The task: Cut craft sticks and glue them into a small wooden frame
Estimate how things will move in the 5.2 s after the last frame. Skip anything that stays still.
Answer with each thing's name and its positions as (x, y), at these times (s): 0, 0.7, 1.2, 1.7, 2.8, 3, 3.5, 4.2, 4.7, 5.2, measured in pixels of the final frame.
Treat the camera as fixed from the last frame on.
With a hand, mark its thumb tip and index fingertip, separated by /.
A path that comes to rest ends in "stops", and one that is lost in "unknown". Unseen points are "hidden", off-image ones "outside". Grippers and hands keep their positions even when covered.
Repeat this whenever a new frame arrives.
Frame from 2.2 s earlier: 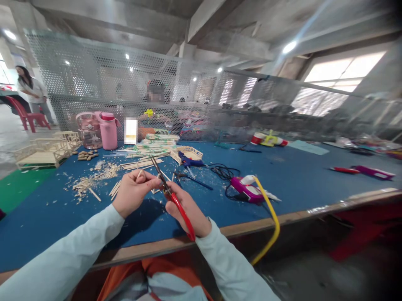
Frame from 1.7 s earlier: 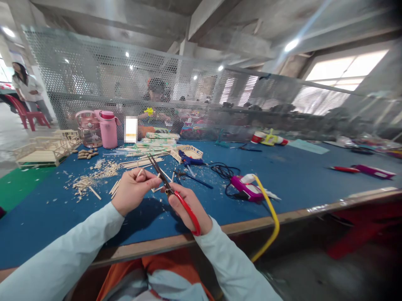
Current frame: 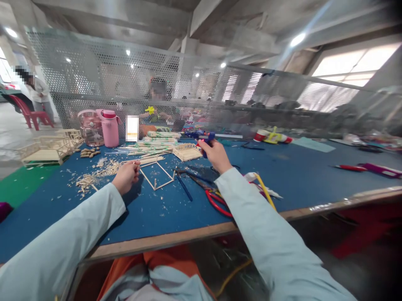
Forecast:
blue hot glue gun: (203, 138) (174, 178) (175, 177) (177, 173) (177, 173) (180, 170) (186, 189) stops
small wooden stick frame: (156, 175) (156, 175) (156, 175) (156, 175) (156, 175) (154, 175) (143, 178) stops
left hand: (141, 167)/(139, 163) (141, 173)/(139, 170) (149, 182)/(150, 182) (149, 182)/(149, 181) (149, 182)/(149, 179) (150, 182)/(149, 182) (156, 185)/(153, 187) stops
right hand: (199, 141)/(197, 144) (177, 183)/(178, 186) (177, 182)/(179, 186) (179, 178)/(181, 183) (178, 178)/(180, 182) (180, 175)/(181, 179) (190, 197)/(185, 184) (187, 194)/(184, 183) stops

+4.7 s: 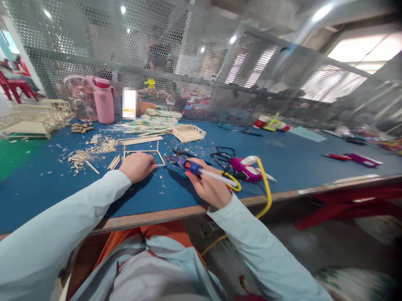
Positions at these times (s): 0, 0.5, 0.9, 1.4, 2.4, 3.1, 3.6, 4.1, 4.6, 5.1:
blue hot glue gun: (187, 166) (187, 168) (185, 170) (205, 140) (198, 142) stops
small wooden stick frame: (143, 155) (142, 155) (143, 155) (154, 156) (160, 152) stops
short thin wooden stick: hidden hidden hidden hidden (151, 139) (168, 150) (156, 158) (153, 160) stops
left hand: (157, 165)/(152, 166) (157, 165)/(152, 166) (157, 165)/(151, 167) (147, 165)/(147, 167) (155, 138)/(146, 118) (150, 141)/(148, 145) (153, 161)/(151, 157) (153, 164)/(155, 160) (156, 162)/(154, 156) (158, 163)/(152, 160)
right hand: (187, 172)/(184, 161) (187, 174)/(185, 164) (186, 176)/(183, 167) (207, 149)/(205, 136) (156, 136)/(150, 145) (168, 142)/(168, 146) (159, 160)/(161, 159) (155, 163)/(156, 162) (155, 163)/(155, 162) (154, 162)/(152, 162)

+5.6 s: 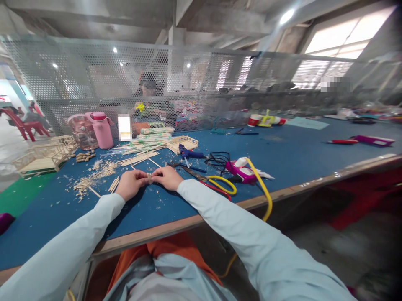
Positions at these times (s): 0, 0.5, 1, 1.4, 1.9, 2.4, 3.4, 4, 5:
left hand: (150, 179)/(149, 179) (137, 176)/(145, 173) (142, 178)/(145, 181) (139, 175)/(144, 174) (141, 174)/(144, 172) (144, 178)/(147, 176) (142, 178)/(145, 176) (131, 170)/(135, 169) (130, 166)/(130, 173)
right hand: (151, 179)/(150, 181) (160, 178)/(152, 177) (159, 178)/(155, 179) (156, 182)/(150, 179) (146, 181)/(146, 183) (147, 179)/(144, 182) (152, 179)/(142, 177) (154, 172)/(149, 165) (152, 179)/(141, 176)

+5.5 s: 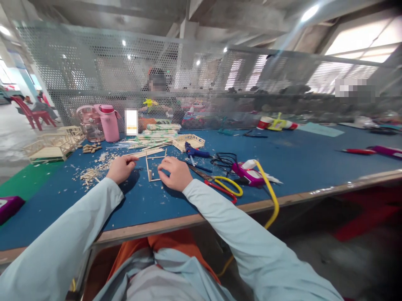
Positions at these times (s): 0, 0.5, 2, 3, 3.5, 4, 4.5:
small wooden stick frame: (157, 166) (157, 167) (156, 164) (156, 164) (156, 164) (156, 164) (154, 156)
left hand: (133, 163)/(137, 160) (136, 162)/(141, 160) (141, 161)/(142, 157) (141, 161)/(145, 157) (146, 169)/(150, 162) (144, 169)/(149, 166) (144, 156)/(143, 161)
right hand: (159, 171)/(156, 170) (157, 181)/(158, 178) (166, 168)/(160, 166) (164, 165)/(157, 158) (164, 171)/(152, 166) (162, 175)/(160, 177) (162, 165)/(159, 166)

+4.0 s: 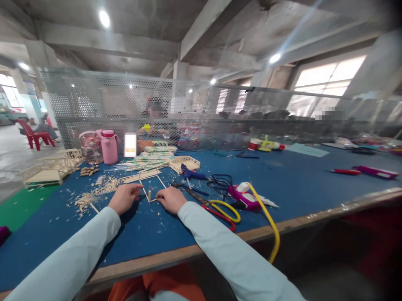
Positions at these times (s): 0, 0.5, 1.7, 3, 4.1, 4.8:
small wooden stick frame: (153, 186) (150, 179) (133, 175) (144, 188) stops
short thin wooden stick: hidden hidden (145, 182) hidden hidden (124, 198)
left hand: (140, 192)/(145, 189) (140, 178)/(140, 184) (140, 178)/(141, 179) (128, 179)/(126, 180) (138, 205)/(136, 203) (121, 201)/(119, 206)
right hand: (158, 198)/(156, 200) (158, 188)/(155, 189) (158, 197)/(154, 194) (169, 184)/(160, 179) (170, 183)/(171, 186) (167, 184)/(163, 180)

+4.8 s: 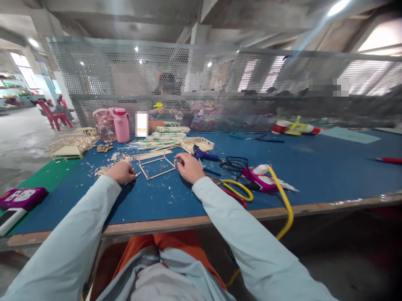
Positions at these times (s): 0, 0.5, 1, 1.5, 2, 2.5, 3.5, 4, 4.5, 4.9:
short thin wooden stick: (138, 174) (143, 170) (149, 164) (165, 165) (157, 174) (159, 172) (162, 167) (132, 177) (133, 169) hidden
left hand: (135, 177)/(133, 180) (136, 175)/(134, 178) (152, 164)/(148, 165) (152, 169)/(152, 168) (157, 179)/(157, 178) (159, 178)/(158, 179) (161, 175)/(160, 179) (130, 169)/(129, 171) (129, 169)/(129, 173) (155, 150)/(152, 153)
right hand: (179, 163)/(175, 159) (159, 178)/(154, 176) (164, 170)/(160, 169) (164, 165)/(165, 168) (159, 173)/(157, 174) (158, 176)/(156, 177) (160, 171)/(161, 173) (161, 167)/(162, 170) (162, 169)/(164, 171) (161, 174)/(161, 175)

